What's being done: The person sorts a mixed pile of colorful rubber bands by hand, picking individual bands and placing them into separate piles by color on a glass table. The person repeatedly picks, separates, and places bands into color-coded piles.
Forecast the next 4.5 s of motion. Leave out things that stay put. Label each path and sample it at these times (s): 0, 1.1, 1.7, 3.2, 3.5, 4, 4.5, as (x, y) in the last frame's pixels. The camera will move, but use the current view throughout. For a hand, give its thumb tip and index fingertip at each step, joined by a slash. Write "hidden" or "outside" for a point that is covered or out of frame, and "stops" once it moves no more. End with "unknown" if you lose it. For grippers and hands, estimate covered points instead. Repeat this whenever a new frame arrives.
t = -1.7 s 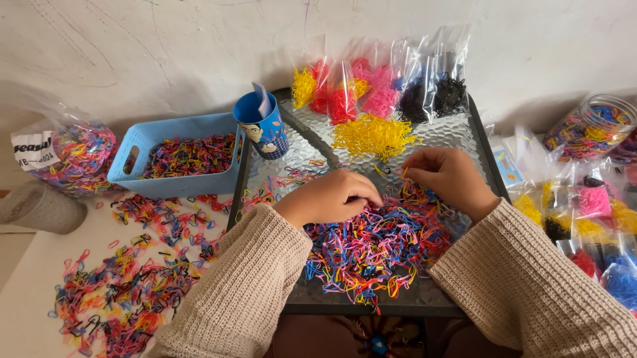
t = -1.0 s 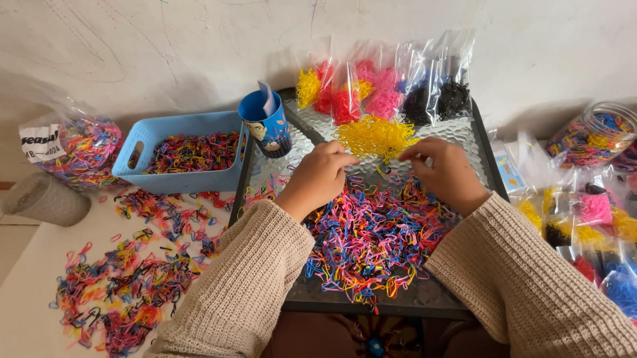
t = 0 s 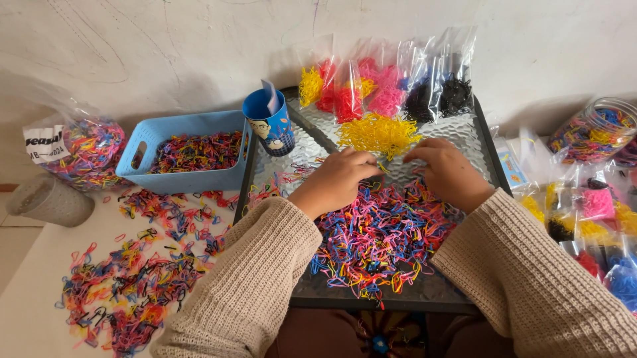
left hand: (354, 175)/(378, 175) (323, 160)/(345, 169) (310, 162)/(314, 151) (374, 139)/(381, 123) (358, 148)/(365, 137) (348, 153)/(355, 139) (370, 183)/(366, 179)
right hand: (432, 161)/(403, 158) (428, 150)/(404, 154) (444, 175)/(442, 165) (393, 167)/(390, 160) (394, 139)/(392, 125) (401, 144)/(396, 140) (378, 168)/(375, 165)

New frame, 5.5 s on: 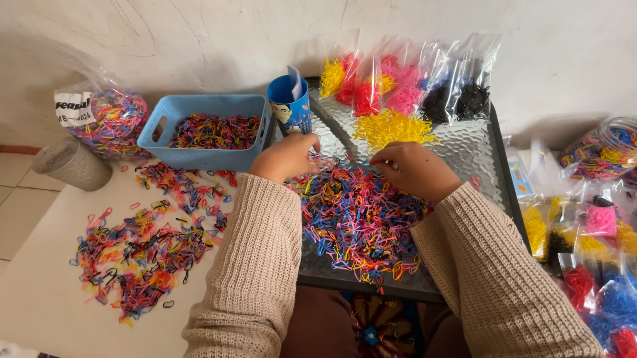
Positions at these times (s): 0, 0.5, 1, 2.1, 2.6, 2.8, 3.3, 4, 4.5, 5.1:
yellow rubber band: hidden hidden hidden hidden hidden hidden (349, 161) (363, 148) stops
left hand: (316, 172)/(316, 153) (351, 162)/(352, 162) (357, 165)/(355, 163) (321, 176)/(314, 171) (313, 190)/(307, 188) (320, 177)/(317, 178) (343, 165)/(343, 165) (354, 155)/(356, 149) (365, 157)/(365, 151) (357, 157)/(361, 144)
right hand: (377, 163)/(371, 161) (362, 162)/(360, 156) (359, 161)/(358, 161) (391, 135)/(395, 117) (336, 188)/(334, 183) (343, 173)/(342, 171) (358, 186)/(350, 181) (370, 157)/(366, 145) (359, 148)/(358, 150) (378, 143)/(376, 139)

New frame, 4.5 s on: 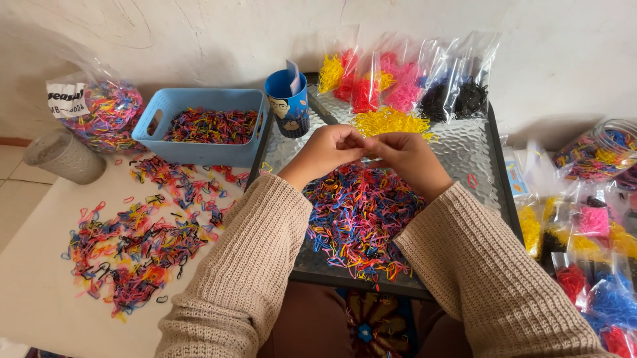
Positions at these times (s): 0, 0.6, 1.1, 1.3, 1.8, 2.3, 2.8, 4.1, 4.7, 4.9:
left hand: (367, 154)/(368, 147) (360, 153)/(363, 141) (369, 151)/(365, 146) (368, 152)/(364, 148) (321, 151)/(319, 151) (347, 162)/(345, 160) (349, 152)/(350, 149) (308, 173)/(314, 172) (333, 207)/(310, 161) (339, 232)/(346, 169)
right hand: (362, 144)/(361, 146) (381, 140)/(378, 136) (375, 142)/(374, 138) (375, 142)/(375, 138) (384, 133)/(384, 117) (378, 135)/(374, 128) (363, 145)/(357, 141) (384, 133)/(381, 125) stops

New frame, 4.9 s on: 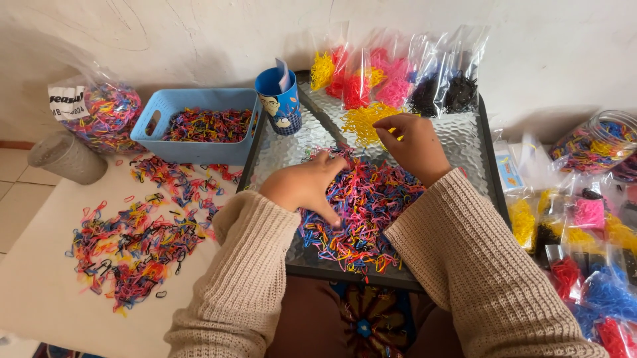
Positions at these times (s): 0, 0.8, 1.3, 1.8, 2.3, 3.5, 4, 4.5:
left hand: (338, 228)/(344, 166) (323, 160)/(349, 147) (330, 163)/(350, 141) (329, 166)/(349, 144) (327, 163)/(347, 142) (328, 161)/(348, 139) (334, 159)/(349, 144) (334, 160)/(344, 149)
right hand: (379, 130)/(376, 124) (360, 169)/(353, 166) (365, 169)/(367, 162) (353, 165)/(352, 160) (349, 160)/(349, 156) (349, 154)/(342, 150) (352, 149)/(349, 148) (356, 151)/(352, 132)

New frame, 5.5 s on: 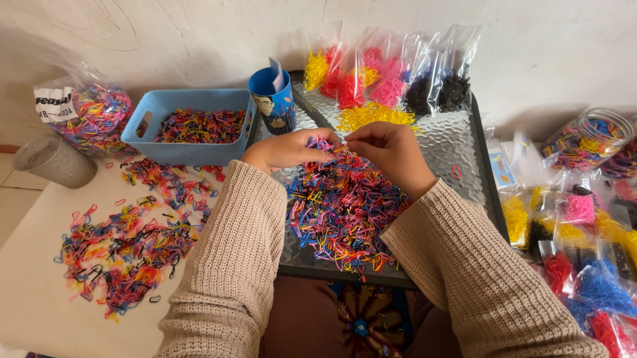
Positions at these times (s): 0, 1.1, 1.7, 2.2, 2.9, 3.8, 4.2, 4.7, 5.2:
left hand: (331, 153)/(339, 145) (342, 151)/(343, 157) (333, 155)/(327, 164) (335, 150)/(333, 152) (343, 159)/(351, 154) (335, 144)/(336, 142) (333, 147)/(337, 144) (337, 147)/(333, 150) (337, 147)/(330, 150)
right hand: (350, 146)/(349, 138) (350, 147)/(347, 138) (395, 116)/(383, 110) (381, 142)/(372, 142) (380, 141)/(372, 138) (378, 151)/(370, 156) (381, 148)/(370, 147) (383, 147)/(374, 153) (391, 141)/(375, 137)

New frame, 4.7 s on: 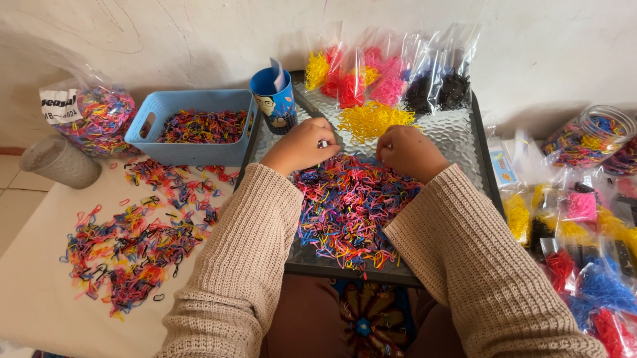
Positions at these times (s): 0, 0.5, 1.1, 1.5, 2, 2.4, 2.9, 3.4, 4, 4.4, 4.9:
small bunch of mixed rubber bands: hidden hidden hidden hidden hidden (336, 183) (349, 173) (332, 157) (336, 150) (337, 149) hidden
left hand: (338, 147)/(334, 150) (338, 147)/(331, 150) (336, 148)/(343, 137) (332, 144)/(340, 136) (332, 140)/(340, 132) (322, 140)/(325, 132) (319, 188)/(326, 154) (328, 165)/(338, 153) (342, 162)/(343, 151) (336, 152)/(344, 146) (318, 155)/(349, 133)
right hand: (384, 147)/(376, 153) (392, 140)/(376, 137) (396, 135)/(379, 131) (382, 142)/(363, 141) (358, 155)/(350, 146) (345, 190)/(327, 178) (350, 171)/(336, 161) (352, 162)/(343, 154) (351, 151)/(347, 148) (358, 156)/(347, 155) (357, 151)/(350, 146)

